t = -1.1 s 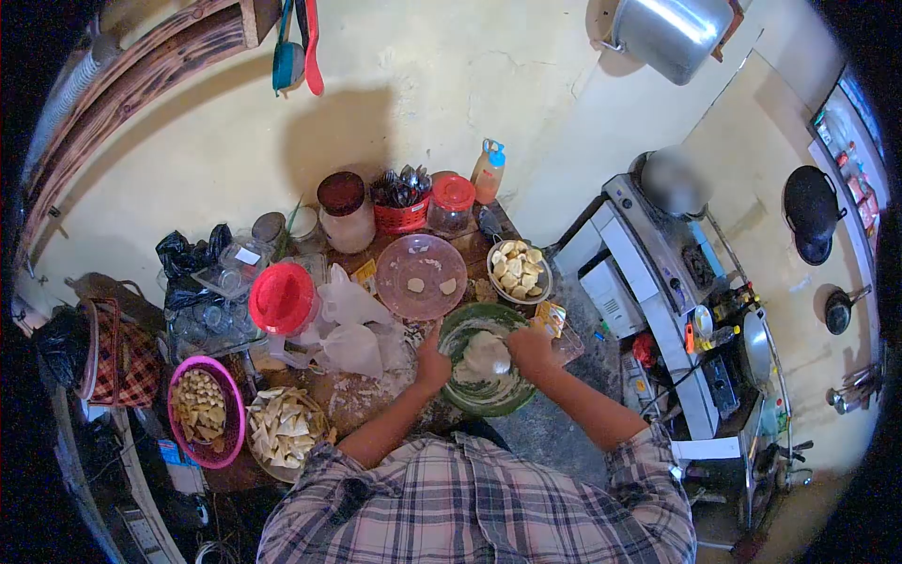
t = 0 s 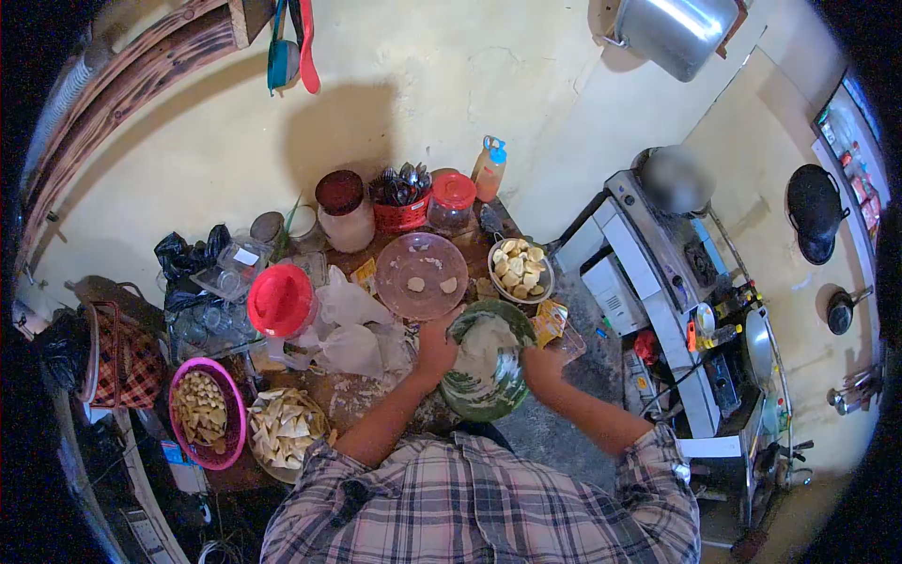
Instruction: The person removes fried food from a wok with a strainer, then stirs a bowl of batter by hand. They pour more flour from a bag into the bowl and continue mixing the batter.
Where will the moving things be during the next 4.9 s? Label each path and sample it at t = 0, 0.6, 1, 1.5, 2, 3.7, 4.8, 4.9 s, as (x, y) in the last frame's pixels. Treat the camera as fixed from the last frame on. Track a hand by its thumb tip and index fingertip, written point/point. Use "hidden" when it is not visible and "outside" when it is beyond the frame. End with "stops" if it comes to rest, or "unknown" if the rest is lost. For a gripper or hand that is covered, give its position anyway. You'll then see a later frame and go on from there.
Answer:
metal spoon: (516, 352) (488, 371) (483, 373) (511, 375) (509, 368) (513, 382) (565, 338) (559, 336)
left hand: (446, 335)/(461, 308) (436, 361)/(436, 331) stops
right hand: (529, 361)/(531, 363) (493, 377)/(499, 374) (495, 373)/(496, 371) (521, 378)/(526, 379) (516, 373)/(522, 372) (513, 389)/(515, 388) (599, 363)/(595, 368) (588, 367)/(586, 369)

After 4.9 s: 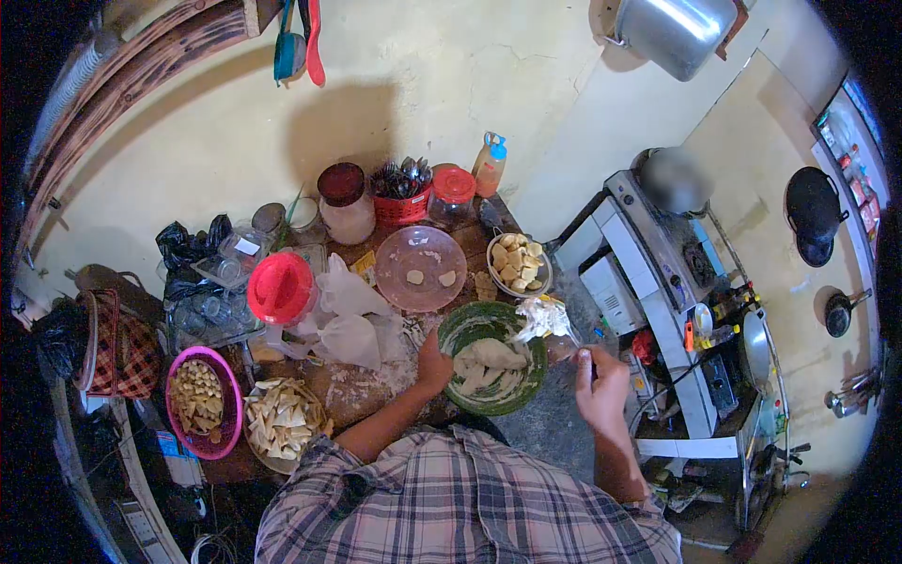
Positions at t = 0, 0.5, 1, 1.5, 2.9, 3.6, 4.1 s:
metal spoon: (555, 324) (495, 364) (489, 368) (498, 373) (513, 393) hidden hidden
white plastic flour bag: (348, 290) (348, 290) (348, 290) (348, 290) (348, 290) (395, 291) (513, 341)
left hand: (440, 353)/(434, 326) (441, 353)/(435, 323) (443, 353)/(434, 324) (444, 354)/(438, 325) (408, 334)/(401, 308) (373, 266)/(372, 245) (452, 290)/(450, 280)
right hand: (585, 355)/(582, 357) (510, 366)/(515, 368) (502, 369)/(509, 373) (513, 378)/(518, 383) (524, 410)/(538, 386) (478, 394)/(478, 370) (533, 367)/(535, 357)

